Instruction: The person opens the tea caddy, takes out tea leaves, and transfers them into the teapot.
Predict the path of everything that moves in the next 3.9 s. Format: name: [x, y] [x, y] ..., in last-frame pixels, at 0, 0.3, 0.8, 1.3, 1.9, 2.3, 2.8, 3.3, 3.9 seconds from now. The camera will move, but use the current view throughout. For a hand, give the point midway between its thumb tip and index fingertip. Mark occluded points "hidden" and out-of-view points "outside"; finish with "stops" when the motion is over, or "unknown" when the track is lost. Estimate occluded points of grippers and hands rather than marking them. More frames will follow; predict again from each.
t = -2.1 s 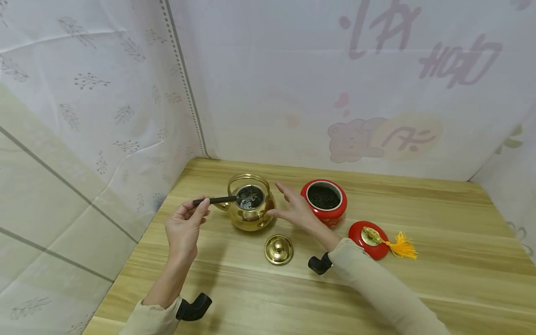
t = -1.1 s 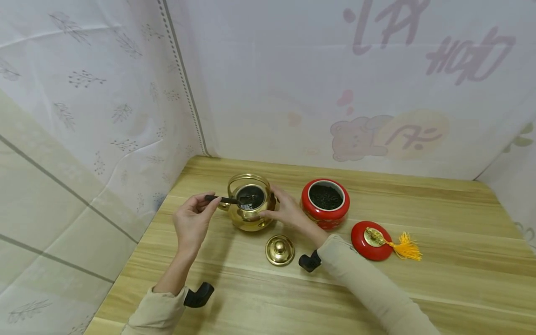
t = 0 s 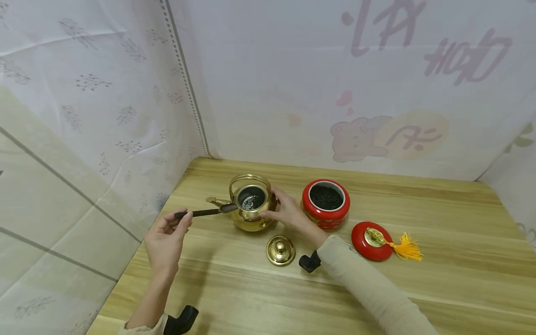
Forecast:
dark wooden tea scoop: [206, 212] [192, 229] [197, 234] [201, 240] [208, 243] stops
left hand: [180, 213] [167, 230] [176, 237] [183, 248] [190, 261] stops

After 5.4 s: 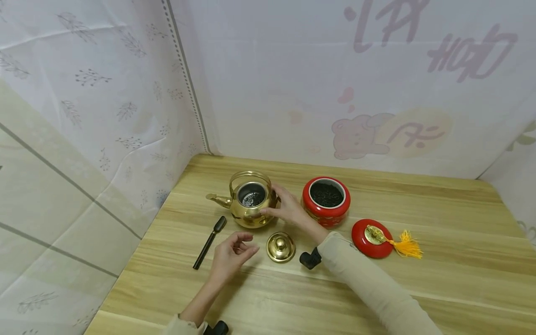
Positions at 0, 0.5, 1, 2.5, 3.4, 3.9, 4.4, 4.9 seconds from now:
gold teapot lid: [281, 247] [281, 247] [282, 247] [245, 195] [254, 193] stops
left hand: [247, 244] [271, 246] [276, 246] [232, 192] [243, 187] stops

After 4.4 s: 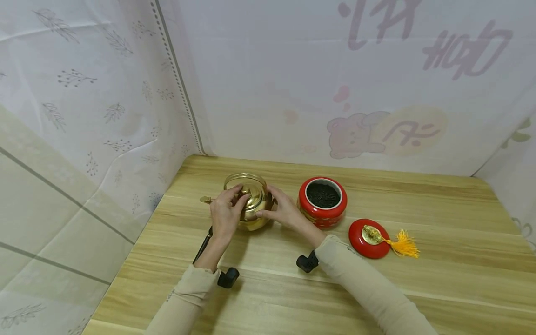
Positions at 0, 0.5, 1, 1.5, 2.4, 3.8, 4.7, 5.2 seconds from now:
left hand: [239, 190] [239, 191] [240, 191] [234, 195] [287, 193] [301, 198] stops
right hand: [251, 200] [251, 200] [252, 199] [266, 202] [356, 215] [370, 240] stops

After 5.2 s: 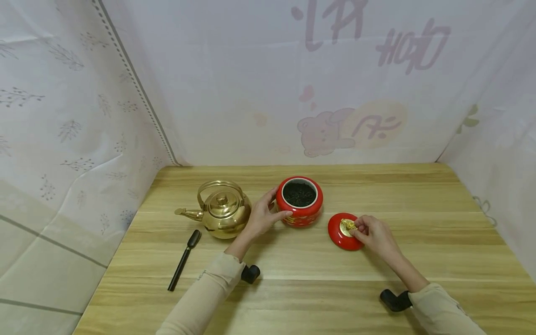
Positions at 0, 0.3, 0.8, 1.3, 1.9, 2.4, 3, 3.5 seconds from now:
red caddy lid with yellow tassel: [347, 231] [347, 231] [350, 219] [332, 193] [302, 189] [298, 191] stops
right hand: [349, 232] [349, 232] [353, 219] [336, 194] [304, 187] [299, 189] stops

